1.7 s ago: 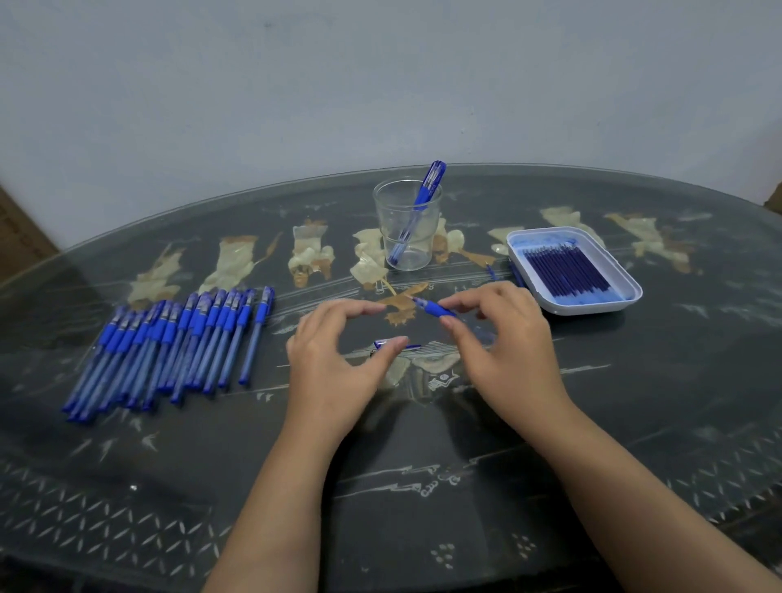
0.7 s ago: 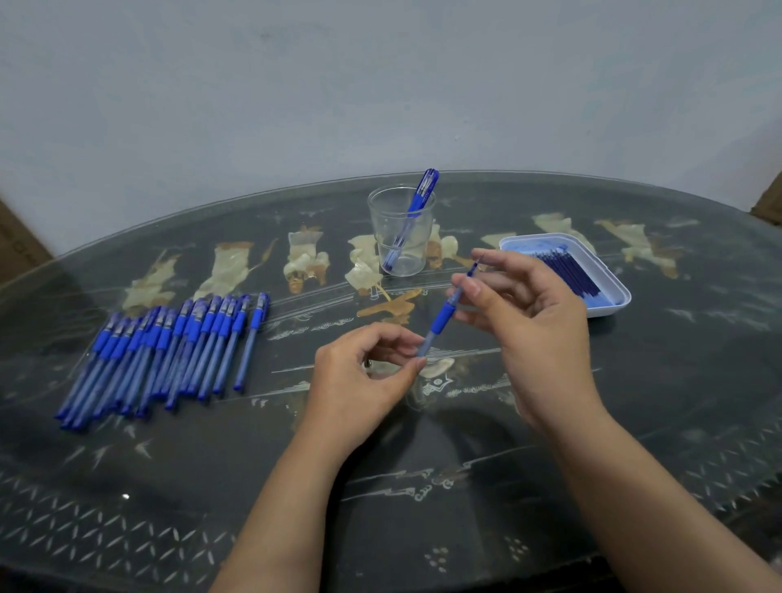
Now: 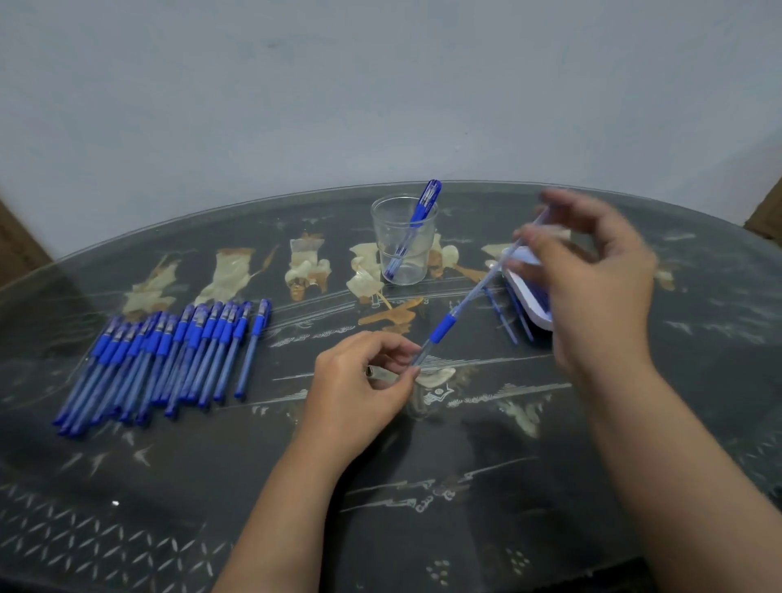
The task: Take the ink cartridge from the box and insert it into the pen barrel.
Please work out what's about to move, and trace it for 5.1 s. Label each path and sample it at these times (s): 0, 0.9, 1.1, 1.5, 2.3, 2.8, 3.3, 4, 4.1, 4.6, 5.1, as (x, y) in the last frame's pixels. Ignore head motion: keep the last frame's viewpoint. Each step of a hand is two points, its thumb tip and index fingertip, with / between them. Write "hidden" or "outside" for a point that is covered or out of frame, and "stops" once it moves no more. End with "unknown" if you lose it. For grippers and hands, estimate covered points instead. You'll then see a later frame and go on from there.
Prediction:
blue-grip pen barrel: (430, 345) (391, 324) (391, 325) (392, 326) (386, 324) (387, 323) (389, 324) (394, 326) (395, 328) (410, 345) (411, 347)
pale empty ink cartridge: (500, 265) (493, 318) (496, 321) (499, 316) (505, 306) stops
dark blue ink cartridge: hidden hidden hidden hidden hidden hidden (527, 291) (443, 285) (464, 273) (495, 273) (496, 274)
left hand: (413, 376)/(419, 355) (389, 354)/(386, 337) (389, 354)/(386, 339) (391, 356)/(387, 339) (384, 354)/(381, 336) (387, 356)/(382, 337) (388, 358)/(384, 338) (386, 356)/(386, 336) (386, 356)/(388, 338) (396, 366)/(404, 345) (398, 367)/(406, 347)
right hand: (525, 237)/(541, 198) (490, 296)/(473, 287) (493, 300)/(476, 291) (503, 295)/(489, 291) (524, 282)/(506, 274) (541, 307)/(526, 292) (550, 309)/(532, 314) (439, 311)/(426, 287) (444, 300)/(440, 276) (477, 282)/(486, 269) (480, 283)/(485, 266)

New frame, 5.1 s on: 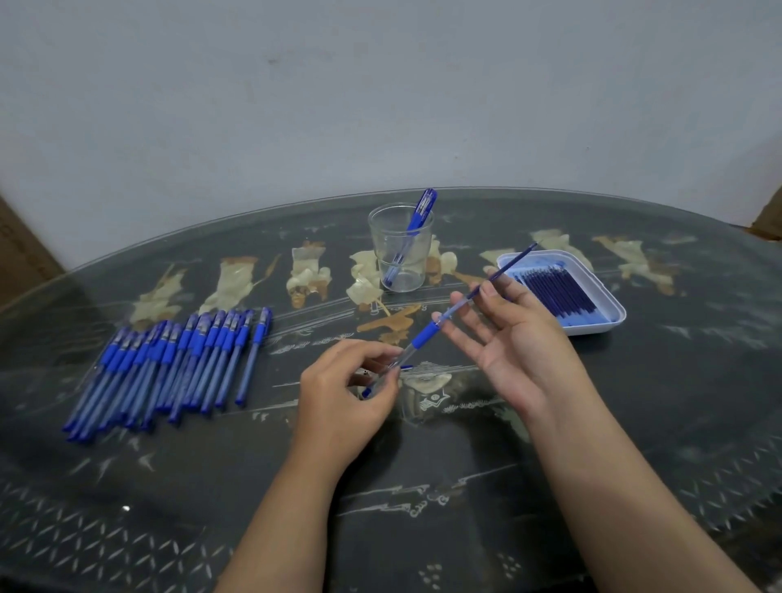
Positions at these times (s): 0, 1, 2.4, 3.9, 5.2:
blue-grip pen barrel: (406, 353) (340, 317) (380, 339) (374, 340) (333, 344)
clear and blue pen cap: (403, 367) (403, 367) (403, 367) (403, 367) (381, 298)
dark blue ink cartridge: (487, 281) (337, 264) hidden hidden hidden
silver pen tip cone: hidden hidden (403, 300) (398, 297) (337, 291)
left hand: (393, 373)/(400, 353) (341, 341)/(334, 324) (370, 361)/(378, 343) (365, 359)/(372, 342) (334, 368)/(333, 342)
right hand: (472, 291)/(477, 273) (392, 358)/(386, 346) (399, 295)/(410, 299) (391, 301)/(385, 296) (386, 294)/(381, 268)

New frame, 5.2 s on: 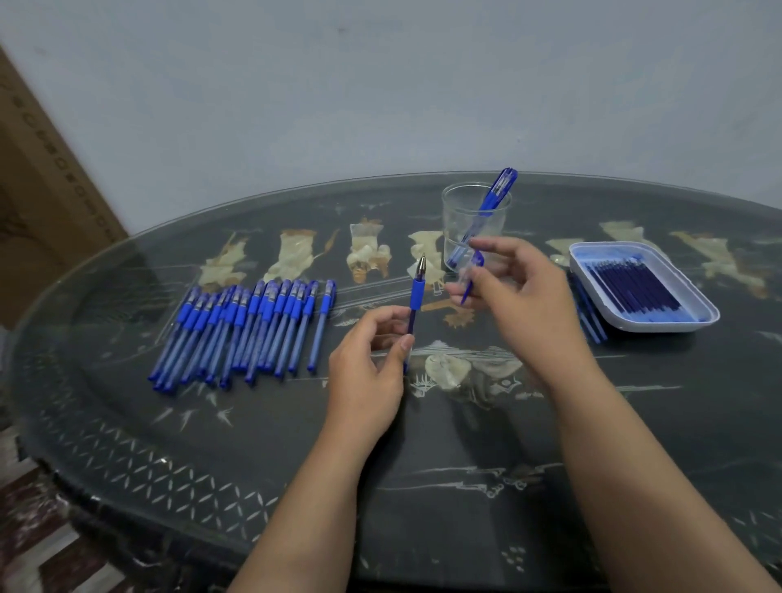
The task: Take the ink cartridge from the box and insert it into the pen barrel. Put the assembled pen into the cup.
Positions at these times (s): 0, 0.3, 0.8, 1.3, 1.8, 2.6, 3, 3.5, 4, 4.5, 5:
blue-grip pen barrel: (412, 319) (420, 320) (421, 320) (418, 318) (416, 320) (521, 190) (501, 188) (482, 219) stops
clear and blue pen cap: (472, 275) (462, 245) (444, 264) (437, 265) (432, 270) (582, 137) (547, 134) (507, 183) stops
silver pen tip cone: (420, 267) (436, 272) hidden hidden hidden hidden hidden hidden hidden hidden hidden
blue-grip pen barrel: (321, 326) (321, 326) (321, 326) (321, 326) (321, 326) (321, 326) (321, 326) (321, 326) (321, 326) (321, 326) (311, 312)
left hand: (409, 344)/(415, 316) (414, 345)/(422, 318) (414, 345)/(424, 319) (413, 347)/(422, 321) (412, 348)/(418, 322) (409, 343)/(399, 314) (406, 350)/(398, 325) (408, 348)/(399, 325) (379, 332)/(374, 311) (270, 345)/(254, 314) (276, 349)/(260, 317)
right hand: (472, 273)/(470, 245) (465, 246)/(474, 224) (444, 271)/(441, 247) (438, 273)/(438, 261) (435, 278)/(443, 279) (561, 153)/(600, 119) (535, 146)/(561, 118) (502, 199)/(517, 180) (516, 244)/(528, 221) (331, 318)/(336, 321) (322, 323)/(327, 331)

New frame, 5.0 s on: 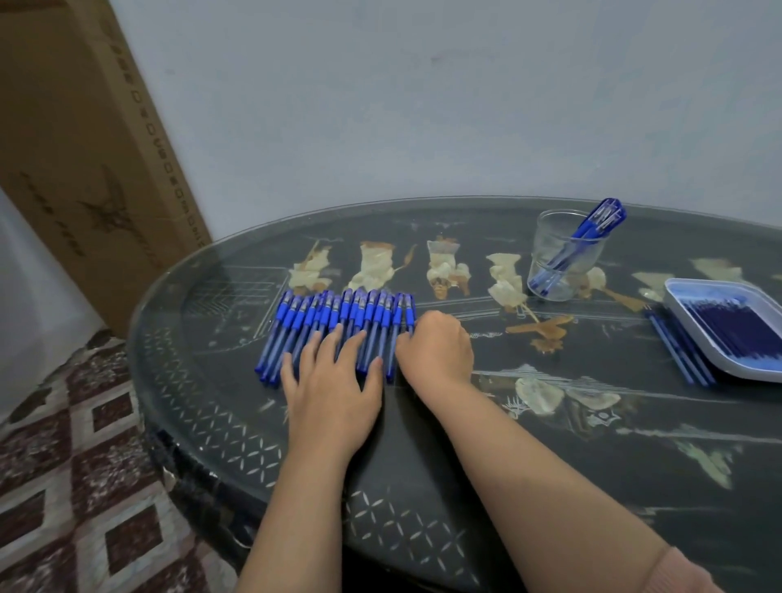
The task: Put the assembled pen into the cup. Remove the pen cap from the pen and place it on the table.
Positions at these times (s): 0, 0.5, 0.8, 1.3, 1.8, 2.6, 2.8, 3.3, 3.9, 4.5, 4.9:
blue-grip pen barrel: (409, 323) (451, 316) (548, 348) (657, 393) (663, 396) (679, 390) (677, 390) (657, 379) (668, 374) stops
clear and blue pen cap: (409, 303) (430, 280) (490, 322) hidden hidden (573, 366) (565, 369) (594, 366) stops
silver pen tip cone: hidden hidden hidden hidden hidden (592, 376) (588, 379) (580, 376) (584, 372) (578, 368) (575, 367)
left hand: (375, 354)/(358, 323) (373, 345)/(355, 314) (482, 357)/(473, 307) (570, 397)/(594, 384) (571, 396)/(598, 386) (538, 373)/(556, 358) (532, 381)/(551, 355) (575, 388)/(582, 360) (590, 365)/(582, 376) (589, 373)/(589, 365) (577, 378)/(576, 367)
right hand: (412, 334)/(416, 342) (451, 315)/(448, 309) (548, 357)/(530, 341) (639, 402)/(619, 386) (629, 404)/(616, 383) (637, 398)/(631, 382) (633, 400)/(623, 384) (621, 392)/(610, 380) (631, 384)/(611, 369) stops

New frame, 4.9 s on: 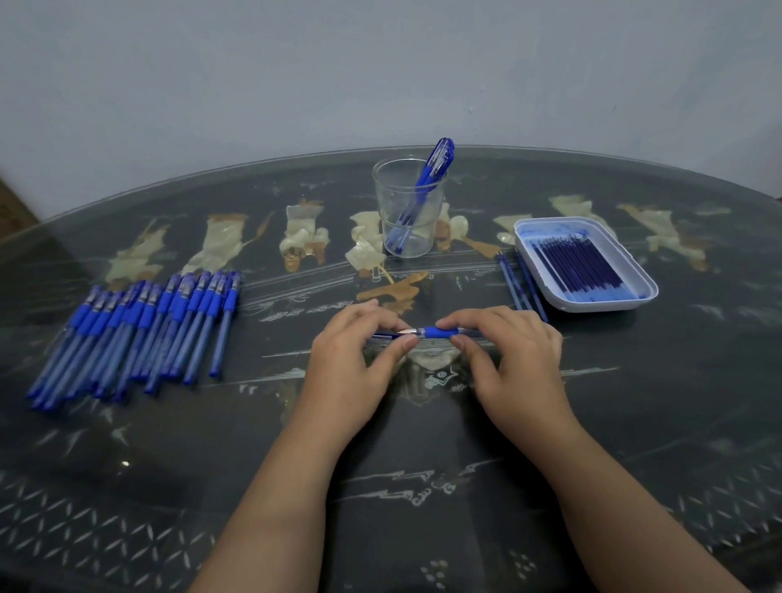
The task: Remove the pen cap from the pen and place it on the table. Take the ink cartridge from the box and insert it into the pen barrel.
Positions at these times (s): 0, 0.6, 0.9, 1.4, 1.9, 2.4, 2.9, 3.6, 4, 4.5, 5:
blue-grip pen barrel: (462, 333) (462, 333) (461, 334) (463, 331) (465, 331) (471, 322) (450, 318) (465, 332) (465, 333) (429, 315) (400, 295)
silver pen tip cone: (407, 331) (405, 333) (405, 334) (391, 320) hidden hidden hidden hidden hidden hidden hidden
pale empty ink cartridge: hidden hidden hidden hidden (414, 327) (419, 302) (488, 233) (542, 247) (532, 250) (576, 148) (504, 284)
left hand: (410, 343)/(409, 330) (407, 345)/(412, 334) (411, 347)/(412, 328) (393, 327)/(394, 326) (370, 349)/(372, 333) (371, 317)/(357, 309) (459, 362)/(448, 317) (457, 375)/(461, 334) (455, 374)/(462, 336) (424, 353)/(430, 313) (404, 335)/(398, 295)
right hand: (457, 338)/(440, 324) (457, 338)/(441, 322) (457, 338)/(442, 319) (461, 338)/(444, 322) (461, 337)/(444, 322) (467, 327)/(448, 311) (455, 307)/(461, 285) (508, 281)/(514, 248) (505, 283)/(513, 257) (582, 151)/(605, 113) (492, 261)/(486, 252)

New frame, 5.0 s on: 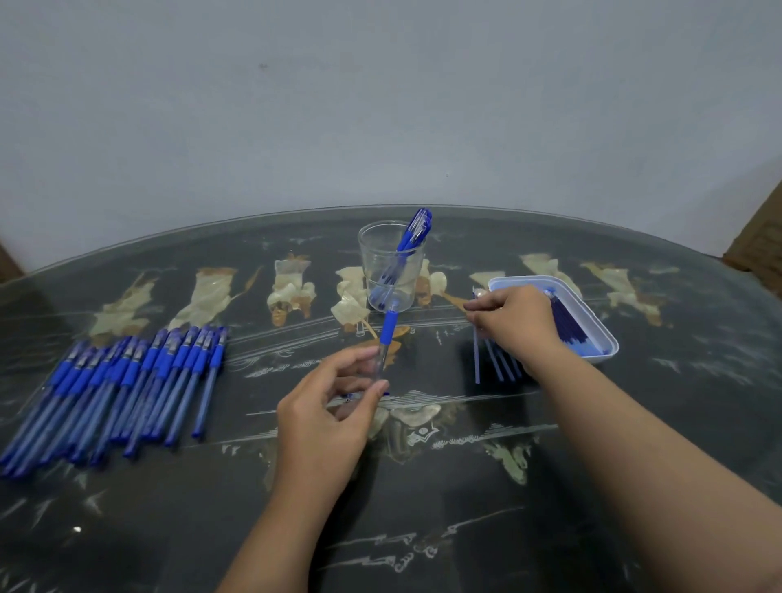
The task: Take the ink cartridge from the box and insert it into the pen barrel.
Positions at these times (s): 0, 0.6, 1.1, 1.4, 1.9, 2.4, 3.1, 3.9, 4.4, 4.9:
blue-grip pen barrel: (382, 355) (385, 356) (386, 356) (385, 356) (386, 357) (388, 359) (388, 355) (413, 378) (418, 381) (418, 382)
pale empty ink cartridge: (477, 348) (492, 367) (504, 359) (512, 353) (512, 353) (512, 353) hidden hidden hidden hidden
dark blue ink cartridge: hidden hidden hidden hidden hidden (515, 316) (455, 321) (498, 301) (514, 280) (510, 278)
left hand: (387, 393)/(381, 356) (388, 395)/(382, 356) (390, 396)/(384, 359) (389, 398)/(381, 358) (392, 400)/(384, 359) (393, 401)/(388, 364) (391, 399)/(386, 361) (400, 405)/(409, 374) stops
right hand: (469, 317)/(463, 309) (483, 328)/(474, 325) (499, 321)/(480, 315) (488, 313)/(478, 303) (528, 333)/(515, 323) (541, 337)/(524, 337) (455, 330)/(443, 299) (485, 313)/(495, 280) (491, 303)/(507, 268) (488, 304)/(500, 269)

